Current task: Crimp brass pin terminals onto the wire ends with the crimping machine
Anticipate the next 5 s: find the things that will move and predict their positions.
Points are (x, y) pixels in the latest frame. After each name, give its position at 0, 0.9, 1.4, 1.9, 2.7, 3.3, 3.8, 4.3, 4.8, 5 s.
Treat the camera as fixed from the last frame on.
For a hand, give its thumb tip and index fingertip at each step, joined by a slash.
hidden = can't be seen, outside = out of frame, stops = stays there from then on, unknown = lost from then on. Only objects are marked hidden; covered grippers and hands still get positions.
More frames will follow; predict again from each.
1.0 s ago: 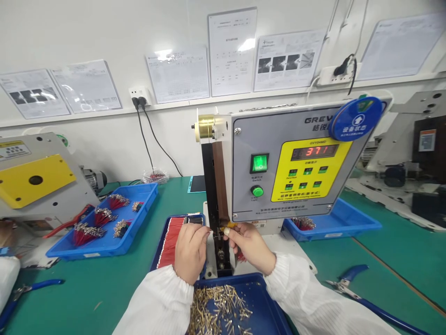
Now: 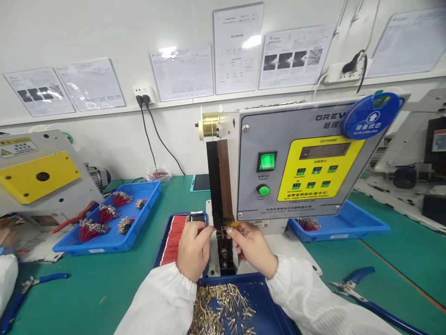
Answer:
brass pin terminal: (224, 231) (224, 231) (224, 231) (223, 231) (254, 241) (253, 241) hidden hidden hidden hidden
short insulated wire: (216, 231) (215, 230) (216, 231) (216, 231) (248, 247) (249, 247) hidden hidden hidden hidden
left hand: (206, 232)/(214, 229) (209, 234)/(214, 231) (210, 233)/(215, 232) (211, 235)/(216, 233) (211, 230)/(204, 246) stops
right hand: (228, 227)/(231, 233) (228, 227)/(231, 234) (228, 227)/(233, 236) (228, 227)/(232, 236) (258, 236)/(258, 239) (256, 237)/(255, 239) (253, 319)/(258, 302) (242, 304)/(248, 305) (247, 288)/(249, 294) (246, 284)/(249, 293)

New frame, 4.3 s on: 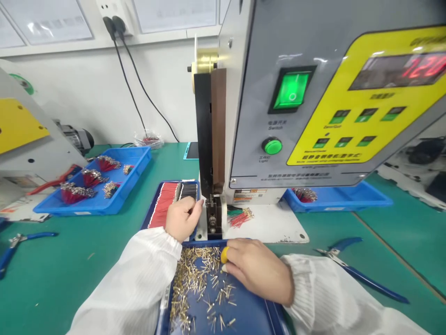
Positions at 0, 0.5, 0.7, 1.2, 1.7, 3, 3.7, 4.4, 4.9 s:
short insulated wire: hidden hidden hidden hidden hidden hidden (190, 205) (189, 198) (189, 196)
left hand: (201, 201)/(191, 216) (200, 201)/(190, 216) (200, 202)/(192, 215) (167, 194)/(169, 190) (162, 195)/(166, 197) (160, 195)/(166, 198) (184, 205)/(187, 212) (184, 199)/(188, 198) (185, 196)/(188, 199)
right hand: (225, 265)/(231, 266) (232, 253)/(232, 258) (231, 250)/(233, 257) (230, 254)/(230, 261) (229, 260)/(235, 262) (233, 255)/(231, 263) (232, 252)/(233, 261) (229, 267)/(234, 273) (228, 258)/(228, 260)

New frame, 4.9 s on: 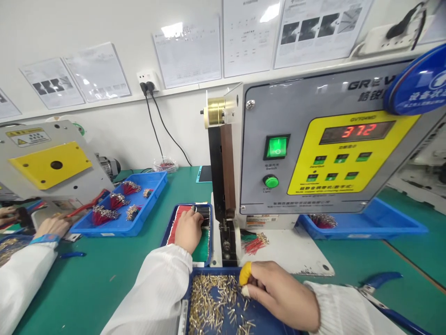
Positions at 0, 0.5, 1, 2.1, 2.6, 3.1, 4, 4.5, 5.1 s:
brass pin terminal: hidden (238, 267) (226, 222) (227, 224) (230, 224) hidden hidden hidden hidden
short insulated wire: (204, 219) (213, 220) (217, 220) (219, 222) (219, 221) (211, 215) stops
left hand: (200, 218)/(203, 221) (207, 220)/(211, 222) (210, 222)/(216, 220) (209, 224)/(219, 221) (208, 222)/(214, 220) (209, 219)/(210, 217) (210, 220)/(211, 217) unknown
right hand: (245, 286)/(245, 289) (239, 261)/(243, 261) (228, 219)/(231, 230) (229, 219)/(232, 231) (232, 218)/(235, 229) outside outside outside (327, 329)/(331, 328)

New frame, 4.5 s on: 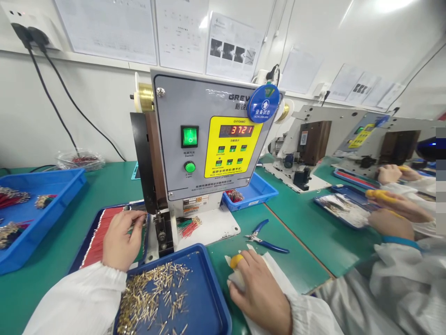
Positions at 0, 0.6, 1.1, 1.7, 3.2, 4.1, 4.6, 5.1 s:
right hand: (235, 280)/(235, 277) (234, 272)/(235, 270) (240, 260)/(238, 270) (241, 260)/(242, 271) (228, 284)/(229, 273) (249, 284)/(247, 278) (247, 271)/(241, 266) (251, 320)/(253, 275)

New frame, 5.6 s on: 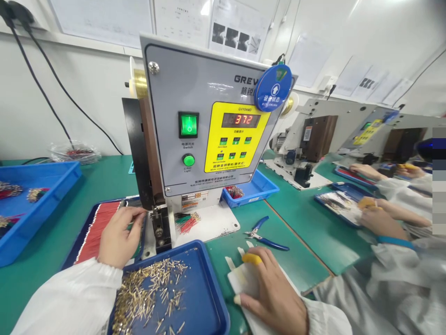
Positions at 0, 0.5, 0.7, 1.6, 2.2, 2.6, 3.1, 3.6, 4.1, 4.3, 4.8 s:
left hand: (143, 215)/(146, 212) (144, 214)/(145, 212) (144, 215)/(145, 213) (145, 215)/(146, 213) (143, 215)/(147, 214) (144, 215)/(147, 214) (145, 215)/(147, 215) (142, 216)/(146, 213) (141, 216)/(146, 214) (140, 216)/(146, 216) (134, 215)/(140, 216)
right hand: (236, 291)/(243, 264) (234, 272)/(241, 261) (232, 263)/(244, 263) (235, 240)/(246, 258) (241, 254)/(248, 271) (230, 237)/(243, 255) (233, 241)/(245, 259) (250, 244)/(271, 265) (172, 238)/(189, 246) (156, 244)/(171, 249) (166, 228)/(169, 232)

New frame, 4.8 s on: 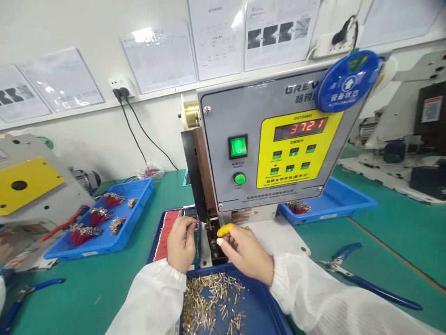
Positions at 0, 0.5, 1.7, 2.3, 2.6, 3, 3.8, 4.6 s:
brass pin terminal: hidden (213, 224) (212, 223) (212, 222) (213, 222) (212, 222) (247, 230) hidden
short insulated wire: (199, 221) (205, 224) (206, 223) (205, 223) (206, 223) (205, 223) (240, 238) hidden
right hand: (222, 240)/(224, 244) (214, 217)/(218, 227) (215, 219)/(218, 228) (215, 220)/(219, 225) (215, 221)/(219, 225) (215, 220)/(220, 226) (252, 224)/(253, 228) (238, 293)/(239, 283)

